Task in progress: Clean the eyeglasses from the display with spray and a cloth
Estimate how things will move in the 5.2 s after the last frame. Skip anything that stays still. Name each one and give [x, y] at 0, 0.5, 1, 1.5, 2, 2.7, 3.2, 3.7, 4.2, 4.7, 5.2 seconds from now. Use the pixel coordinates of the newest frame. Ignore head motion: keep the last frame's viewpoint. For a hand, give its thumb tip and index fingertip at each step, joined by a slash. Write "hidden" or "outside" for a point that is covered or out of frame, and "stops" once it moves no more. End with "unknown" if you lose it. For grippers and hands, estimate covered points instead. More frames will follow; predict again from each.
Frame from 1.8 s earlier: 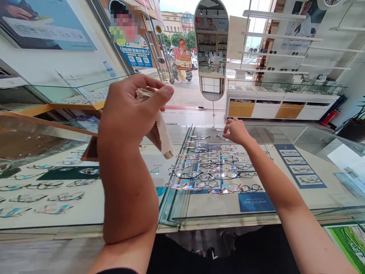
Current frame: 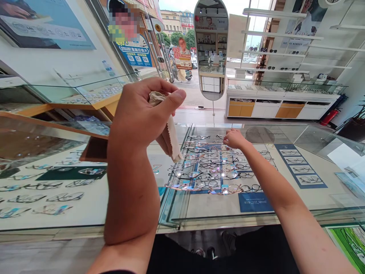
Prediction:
black round eyeglasses with blue tag: [221, 138] [222, 137] [227, 124] [223, 103] [220, 108] [219, 103] [219, 104] [220, 106] [222, 108] [224, 116] [232, 109]
beige cleaning cloth: hidden hidden hidden [186, 137] [195, 139] [201, 134] [195, 136] [192, 138] [193, 138] [184, 132] [184, 123]
left hand: [184, 95]/[180, 98] [189, 97]/[183, 101] [199, 101]/[193, 107] [209, 107]/[206, 116] [219, 104]/[211, 120] [226, 109]/[216, 103] [228, 109]/[219, 105] [229, 110]/[222, 106] [227, 112]/[222, 106] [205, 101]/[206, 101] [194, 94]/[190, 88]
right hand: [224, 140]/[224, 144] [228, 135]/[226, 137] [231, 124]/[228, 126] [232, 106]/[224, 106] [226, 114]/[218, 114] [223, 108]/[226, 106] [221, 110]/[223, 114] [223, 112]/[227, 114] [224, 112]/[229, 116] [226, 118]/[233, 122] [233, 109]/[237, 113]

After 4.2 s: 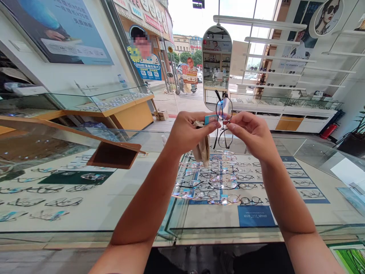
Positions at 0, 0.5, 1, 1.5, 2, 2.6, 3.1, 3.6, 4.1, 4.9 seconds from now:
black round eyeglasses with blue tag: [225, 123] [226, 129] [233, 123] [233, 121] [238, 112] [256, 98] [264, 98] [247, 137] [233, 153] [220, 160]
beige cleaning cloth: [201, 147] [196, 142] [195, 135] [209, 149] [213, 144] [208, 154] [142, 183] [144, 174] stops
small white spray bottle: [166, 143] [166, 143] [166, 143] [166, 143] [166, 143] [166, 143] [166, 143] [164, 143] [204, 153] [208, 159]
left hand: [229, 125]/[224, 120] [210, 115]/[210, 114] [200, 109]/[197, 104] [226, 130]/[230, 124] [228, 124]/[225, 121] [225, 129]/[224, 130] [166, 154]/[156, 157] [174, 145]/[167, 144] [207, 146]/[208, 149] [215, 153]/[208, 164]
right hand: [226, 125]/[230, 129] [228, 131]/[234, 134] [234, 122]/[237, 126] [234, 119]/[239, 123] [239, 112]/[241, 115] [259, 102]/[254, 104] [265, 102]/[264, 106] [246, 136]/[250, 138] [230, 151]/[233, 153] [219, 164]/[222, 166]

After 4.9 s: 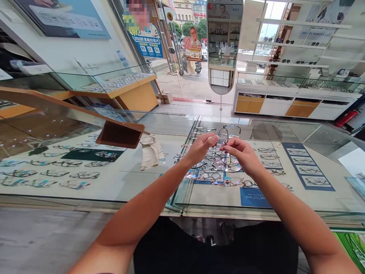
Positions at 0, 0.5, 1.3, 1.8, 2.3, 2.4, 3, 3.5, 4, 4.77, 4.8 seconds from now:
black round eyeglasses with blue tag: [225, 142] [233, 138] [237, 134] [236, 135] [240, 133] [240, 133] [237, 136] [237, 135] [243, 98] [235, 97] [235, 96]
beige cleaning cloth: [151, 151] [151, 151] [151, 151] [151, 151] [151, 151] [138, 156] [117, 164] hidden hidden [215, 104] [214, 104]
small white spray bottle: [212, 141] [214, 144] [170, 121] [171, 124] stops
left hand: [219, 135]/[212, 147] [223, 142]/[214, 150] [177, 126]/[175, 124] [177, 130]/[175, 127] [157, 135]/[155, 130] [153, 147]/[143, 148] [145, 161]/[137, 159] unknown
right hand: [223, 146]/[227, 149] [233, 138]/[234, 141] [239, 134]/[241, 137] [238, 135]/[240, 138] [241, 133]/[244, 135] [241, 133]/[244, 136] [236, 136]/[239, 138] [237, 134]/[240, 138] [243, 94]/[241, 99] [233, 91]/[234, 98] [233, 92]/[234, 98]

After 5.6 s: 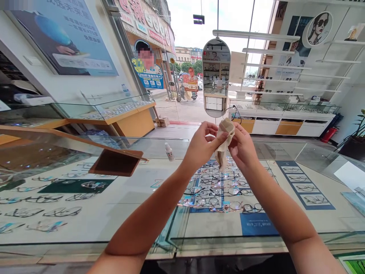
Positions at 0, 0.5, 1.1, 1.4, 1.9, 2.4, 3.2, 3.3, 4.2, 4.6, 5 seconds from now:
black round eyeglasses with blue tag: [231, 124] [226, 129] [230, 127] [229, 124] [225, 126] [224, 127] [217, 127] [217, 126] [217, 128] [223, 127] [223, 127]
beige cleaning cloth: [224, 139] [214, 141] [214, 144] [223, 149] [220, 150] [221, 154] [213, 146] [214, 145] [219, 149] [224, 150] [224, 148]
left hand: [234, 133]/[218, 131] [218, 120]/[209, 127] [217, 121]/[212, 126] [230, 131]/[215, 132] [228, 138]/[229, 145] [228, 141]/[225, 146] [219, 135]/[219, 134] [218, 134]/[218, 133] [220, 139]/[218, 141] [223, 138]/[218, 140] [221, 138]/[220, 134]
right hand: [226, 125]/[229, 127] [225, 126]/[226, 131] [229, 123]/[228, 128] [224, 125]/[227, 129] [224, 124]/[224, 129] [224, 126]/[225, 129] [221, 146]/[221, 144] [219, 142]/[221, 141] [223, 129]/[221, 132] [224, 129]/[224, 131] [223, 129]/[224, 132]

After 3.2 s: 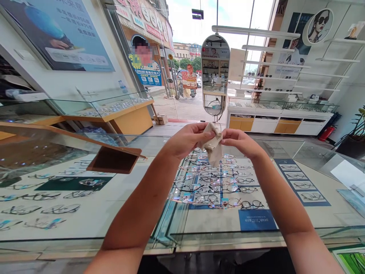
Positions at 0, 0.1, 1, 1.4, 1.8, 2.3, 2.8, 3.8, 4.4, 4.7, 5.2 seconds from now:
black round eyeglasses with blue tag: [216, 124] [216, 123] [217, 125] [222, 125] stops
beige cleaning cloth: [212, 142] [213, 141] [219, 145] [223, 147] [224, 145] [224, 145] [223, 149] [225, 146] [222, 148] [228, 148] [224, 147]
left hand: [218, 132]/[218, 131] [217, 131]/[217, 131] [219, 136]/[217, 138] [222, 136]/[218, 137] [221, 136]/[220, 131] [224, 129]/[217, 127] [228, 133]/[226, 140] [228, 130]/[226, 135] [228, 125]/[225, 130] [229, 126]/[225, 138] [233, 131]/[226, 133]
right hand: [220, 143]/[220, 141] [218, 139]/[221, 139] [222, 127]/[220, 130] [223, 126]/[223, 128] [222, 126]/[223, 129] [222, 125]/[223, 126] [222, 124]/[223, 127] [227, 121]/[225, 123] [224, 123]/[220, 127] [227, 123]/[226, 125] [224, 123]/[222, 124]

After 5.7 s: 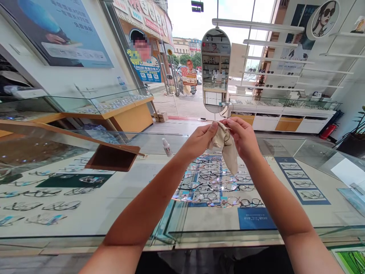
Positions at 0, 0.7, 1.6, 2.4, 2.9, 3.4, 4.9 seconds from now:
black round eyeglasses with blue tag: [224, 124] [222, 132] [216, 136] [216, 138] [218, 137] [220, 134] [234, 131]
beige cleaning cloth: [225, 145] [215, 129] [211, 133] [211, 133] [212, 135] [214, 134] [190, 138]
left hand: [223, 122]/[224, 135] [204, 110]/[213, 117] [212, 114]/[211, 126] [212, 115]/[211, 127] [220, 123]/[213, 125] [221, 125]/[217, 122] [194, 107]/[188, 110]
right hand: [226, 119]/[224, 124] [220, 127]/[220, 131] [212, 133]/[215, 139] [214, 134]/[216, 140] [216, 133]/[218, 139] [220, 130]/[220, 135] [236, 121]/[237, 129]

